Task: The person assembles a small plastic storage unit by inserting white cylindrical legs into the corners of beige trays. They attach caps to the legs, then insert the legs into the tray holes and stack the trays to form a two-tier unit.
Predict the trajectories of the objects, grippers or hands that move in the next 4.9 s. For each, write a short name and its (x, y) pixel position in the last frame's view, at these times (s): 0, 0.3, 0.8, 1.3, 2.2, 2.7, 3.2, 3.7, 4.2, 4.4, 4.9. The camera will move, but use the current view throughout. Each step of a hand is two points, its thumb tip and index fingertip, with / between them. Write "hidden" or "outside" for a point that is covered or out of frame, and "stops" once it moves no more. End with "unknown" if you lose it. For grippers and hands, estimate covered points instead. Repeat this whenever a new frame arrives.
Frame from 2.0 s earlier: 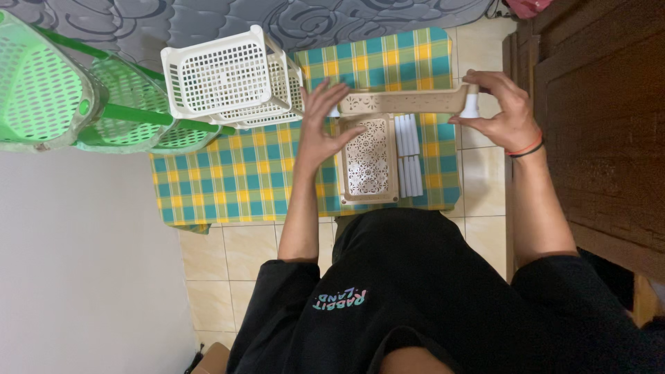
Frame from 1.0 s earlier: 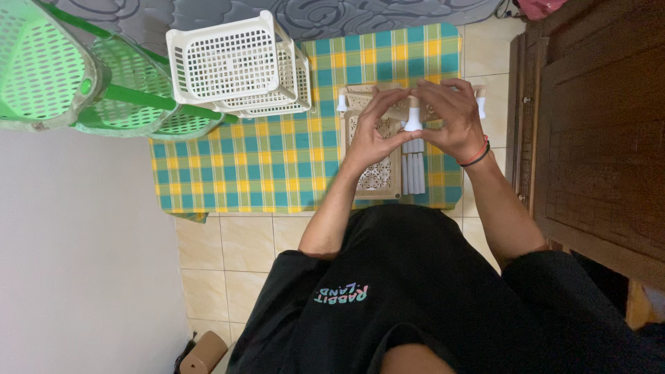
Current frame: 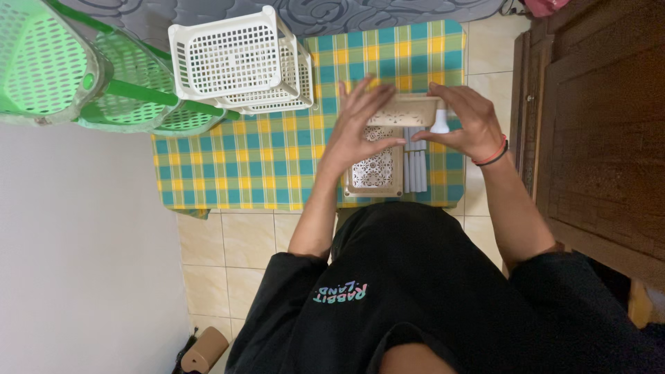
beige perforated tray with white feet: (400, 109) (400, 114) (414, 109) (413, 107) (405, 84) (393, 81) (384, 63) (380, 67) (381, 66) (381, 65) (382, 71)
left hand: (407, 148)/(396, 91) (427, 150)/(422, 93) (416, 150)/(411, 104) (394, 157)/(388, 113) (349, 151)/(335, 104) (325, 105)/(319, 90) (329, 86)/(321, 70) (333, 88)/(324, 74) (334, 88)/(326, 74) (334, 89)/(327, 75) (334, 126)/(321, 109)
right hand: (415, 139)/(431, 86) (411, 140)/(433, 94) (414, 142)/(420, 102) (465, 92)/(474, 62) (471, 91)/(457, 78) (446, 93)/(442, 78) (423, 68)/(425, 52) (417, 69)/(419, 56) (417, 71)/(420, 54) (422, 70)/(433, 56) (413, 133)/(424, 123)

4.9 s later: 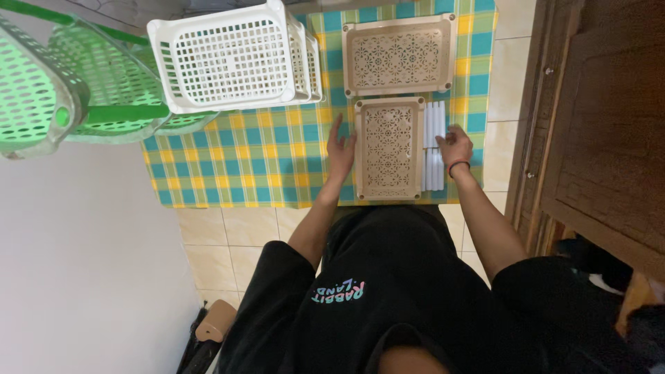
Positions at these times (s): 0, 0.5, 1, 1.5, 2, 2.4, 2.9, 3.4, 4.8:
white plastic rod: (442, 121) (456, 117) (416, 111) (399, 128) (396, 121) (402, 122) (405, 122) (390, 117) (357, 93)
left hand: (355, 134)/(340, 115) (348, 150)/(336, 133) (366, 143)/(353, 114) (352, 169)/(347, 151) (367, 167)/(355, 143) (404, 170)/(398, 153) (405, 172)/(404, 154) (363, 164)/(359, 148) (347, 106)/(340, 91)
right hand: (436, 136)/(448, 126) (449, 135)/(456, 131) (415, 144)/(419, 132) (405, 167)/(417, 152) (419, 171)/(425, 153) (417, 172)/(422, 156) (410, 178)/(418, 159) (407, 153)/(409, 142) (343, 98)/(340, 87)

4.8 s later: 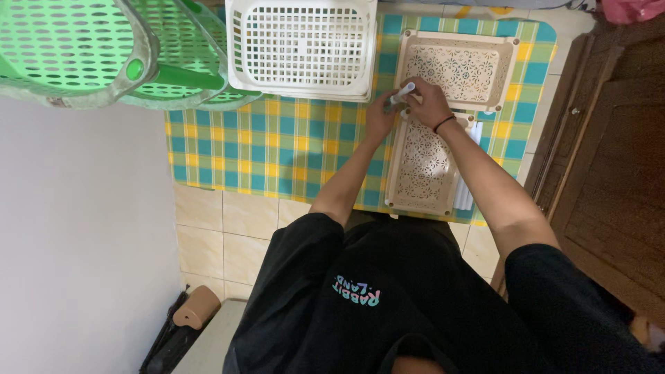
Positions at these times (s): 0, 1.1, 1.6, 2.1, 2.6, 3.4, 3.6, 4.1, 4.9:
right hand: (404, 97)/(404, 86) (400, 103)/(397, 93) (394, 100)/(398, 91) (393, 100)/(393, 90) (394, 101)/(390, 90) (391, 100)/(389, 86) (391, 101)/(390, 91) (388, 97)/(394, 93) (391, 102)/(392, 93)

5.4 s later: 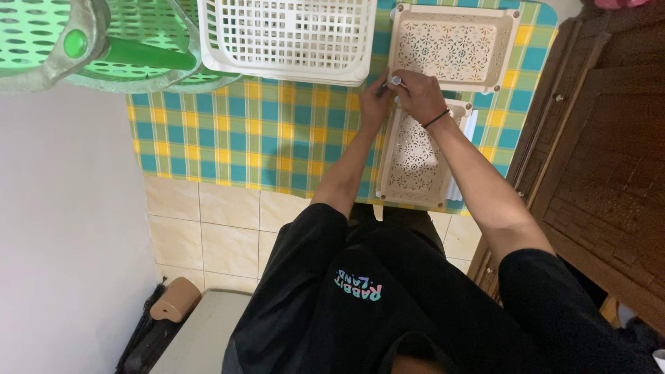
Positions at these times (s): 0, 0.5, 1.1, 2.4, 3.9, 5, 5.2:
white plastic rod: (474, 125) (474, 125) (474, 125) (527, 104) (511, 136) (532, 109) (543, 90)
left hand: (391, 88)/(386, 68) (393, 88)/(386, 69) (423, 131)/(423, 118) (517, 111)/(516, 84) (519, 158)/(522, 142) (541, 131)/(548, 102) (516, 106)/(523, 80)
right hand: (391, 86)/(394, 78) (392, 93)/(400, 65) (474, 141)/(485, 135) (567, 124)/(579, 111) (576, 160)/(581, 146) (545, 124)/(558, 110) (551, 100)/(560, 88)

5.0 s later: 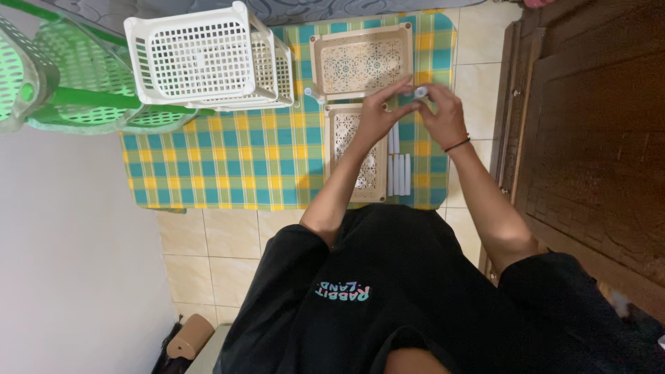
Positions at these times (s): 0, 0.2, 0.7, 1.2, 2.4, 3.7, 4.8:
white plastic rod: (420, 93) (435, 77) (422, 73) (419, 79) (414, 76) (411, 82) (411, 82)
left hand: (415, 108)/(412, 82) (406, 93)/(405, 71) (408, 91)/(410, 80) (409, 86)/(409, 82) (408, 91)/(406, 87) (395, 98)/(399, 82) (388, 152)/(391, 133)
right hand: (416, 102)/(420, 87) (429, 82)/(433, 71) (421, 76)/(421, 66) (421, 81)/(418, 72) (415, 80)/(415, 61) (405, 131)/(410, 107) (404, 139)/(416, 111)

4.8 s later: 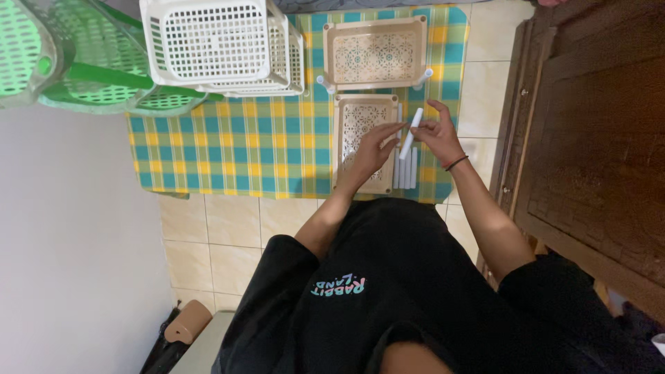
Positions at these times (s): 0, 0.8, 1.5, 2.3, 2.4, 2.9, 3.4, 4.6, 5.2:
white plastic rod: (410, 134) (350, 167) (340, 161) (329, 150) (331, 140) (346, 36) outside outside outside
left hand: (400, 143)/(404, 124) (343, 166)/(338, 140) (311, 165)/(308, 151) (311, 150)/(310, 138) (314, 140)/(315, 131) (321, 54)/(320, 38) (315, 25)/(310, 6) (322, 26)/(314, 8) (321, 27)/(316, 9)
right hand: (415, 132)/(429, 103) (350, 171)/(361, 130) (360, 170)/(365, 155) (346, 169)/(350, 152) (347, 158)/(353, 139) (346, 46)/(349, 33) outside outside outside

